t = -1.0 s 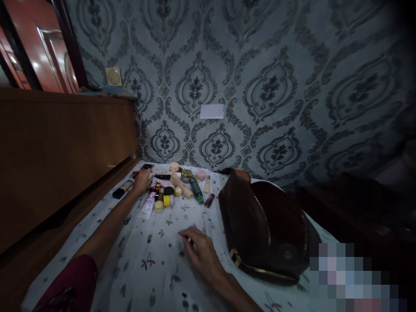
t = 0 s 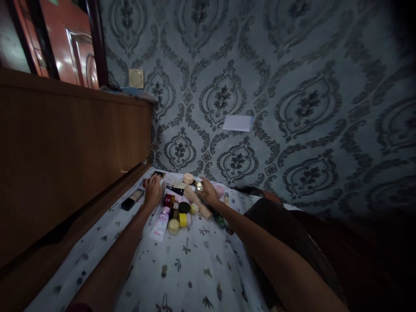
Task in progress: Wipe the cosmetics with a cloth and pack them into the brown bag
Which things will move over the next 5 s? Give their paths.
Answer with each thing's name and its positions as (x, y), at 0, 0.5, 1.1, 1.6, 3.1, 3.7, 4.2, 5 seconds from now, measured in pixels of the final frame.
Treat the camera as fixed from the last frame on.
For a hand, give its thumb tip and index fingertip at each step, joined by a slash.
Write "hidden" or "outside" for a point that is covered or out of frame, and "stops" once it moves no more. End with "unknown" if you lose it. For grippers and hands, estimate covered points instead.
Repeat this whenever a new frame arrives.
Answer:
frosted jar with gold lid: (200, 187) (202, 185) (201, 188) (198, 184) (219, 258) (220, 280) (226, 291) (228, 305)
white wiping cloth: (161, 183) (195, 189) (193, 186) (194, 184) (187, 250) (192, 264) (202, 272) (216, 307)
left hand: (164, 182)/(164, 179) (195, 186)/(196, 182) (193, 186)/(196, 184) (201, 186)/(197, 178) (186, 251)/(191, 235) (192, 259)/(199, 242) (211, 287)/(210, 251) outside
right hand: (199, 191)/(198, 178) (201, 192)/(202, 176) (198, 190)/(203, 189) (204, 176)/(201, 182) (204, 267)/(208, 242) (204, 288)/(210, 254) (204, 296)/(210, 258) outside/(204, 277)

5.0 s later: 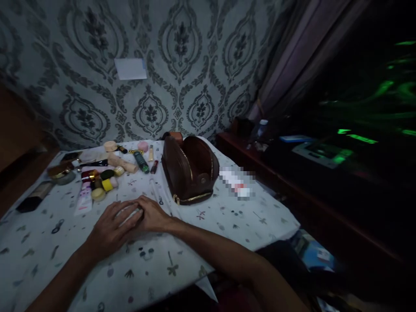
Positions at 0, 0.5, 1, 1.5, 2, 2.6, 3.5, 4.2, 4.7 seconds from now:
frosted jar with gold lid: (133, 210) (133, 214) (128, 219) (127, 215) (131, 213) (130, 211) (130, 205) stops
white wiping cloth: (130, 217) (124, 208) (122, 206) (116, 210) (115, 213) (113, 214) (112, 209) (110, 206) (111, 206)
left hand: (131, 224)/(142, 215) (124, 213)/(130, 200) (122, 206)/(126, 201) (124, 217)/(122, 194) (123, 214)/(124, 199) (124, 224)/(120, 200) (123, 216)/(121, 197) (123, 210)/(118, 194) (125, 210)/(118, 194)
right hand: (128, 226)/(126, 208) (123, 232)/(128, 210) (125, 235)/(124, 209) (126, 233)/(125, 201) (130, 229)/(127, 202) (129, 224)/(127, 201) (128, 215)/(131, 199) (130, 212)/(134, 196) (131, 207)/(133, 198)

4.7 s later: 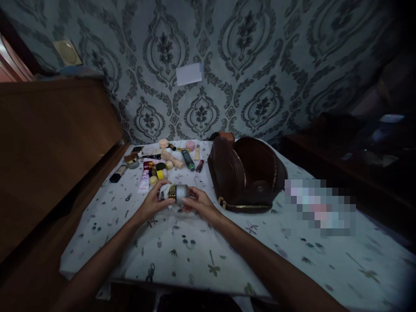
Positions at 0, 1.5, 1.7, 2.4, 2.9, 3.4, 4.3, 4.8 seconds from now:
frosted jar with gold lid: (179, 193) (185, 192) (184, 196) (185, 199) (185, 201) (182, 199) (181, 205) (174, 207)
white wiping cloth: (165, 192) (174, 200) (171, 200) (176, 195) (177, 195) (173, 195) (174, 199) (164, 207)
left hand: (176, 199)/(170, 185) (174, 194)/(179, 188) (174, 193)/(178, 188) (176, 194)/(179, 185) (179, 197)/(181, 187) (174, 193)/(176, 187) (180, 190)/(181, 196) (176, 189)/(170, 198)
right hand: (181, 198)/(181, 191) (183, 196)/(184, 183) (182, 199)/(188, 180) (178, 207)/(179, 186) (180, 208)/(183, 195) (179, 209)/(185, 188) (180, 216)/(182, 198) (179, 219)/(178, 200)

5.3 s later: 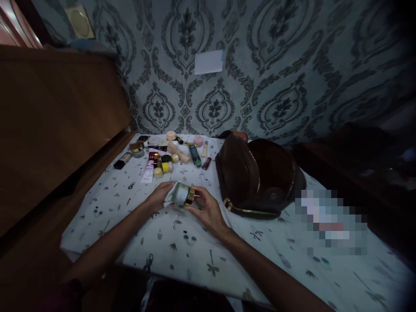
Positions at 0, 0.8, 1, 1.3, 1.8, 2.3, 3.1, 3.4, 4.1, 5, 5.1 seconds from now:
frosted jar with gold lid: (184, 195) (193, 187) (193, 189) (185, 195) (183, 200) (186, 192) (180, 203) (189, 194) (191, 194) stops
white wiping cloth: (171, 196) (174, 204) (170, 199) (166, 193) (167, 192) (167, 207) (170, 193) (176, 190) (175, 194) (181, 205) (181, 202)
left hand: (179, 182)/(180, 188) (184, 194)/(183, 199) (178, 190)/(176, 192) (175, 184)/(171, 187) (173, 182)/(172, 185) (181, 195)/(183, 194) (175, 185)/(176, 186) (177, 185)/(181, 179) (178, 196)/(181, 188) (188, 197)/(191, 190) (187, 196)/(188, 190)
right hand: (184, 207)/(189, 189) (191, 198)/(200, 186) (190, 200)/(198, 188) (185, 207)/(191, 192) (184, 212)/(188, 193) (188, 204)/(193, 188) (185, 213)/(186, 195) (191, 201)/(195, 188) (201, 191)/(196, 189) (192, 204)/(194, 189) (191, 204)/(196, 190)

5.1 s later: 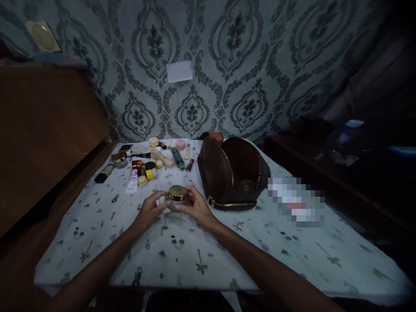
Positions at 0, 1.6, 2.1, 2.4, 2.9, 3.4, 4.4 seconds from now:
frosted jar with gold lid: (177, 197) (191, 190) (210, 191) (211, 193) (213, 193) (213, 199) (223, 206)
white wiping cloth: (166, 207) hidden (184, 205) (189, 197) (198, 179) (216, 199) hidden
right hand: (175, 207)/(180, 192) (186, 207)/(192, 178) (205, 207)/(204, 173) (207, 210)/(206, 176) (207, 212)/(211, 177) (203, 215)/(208, 182) (214, 227)/(207, 199)

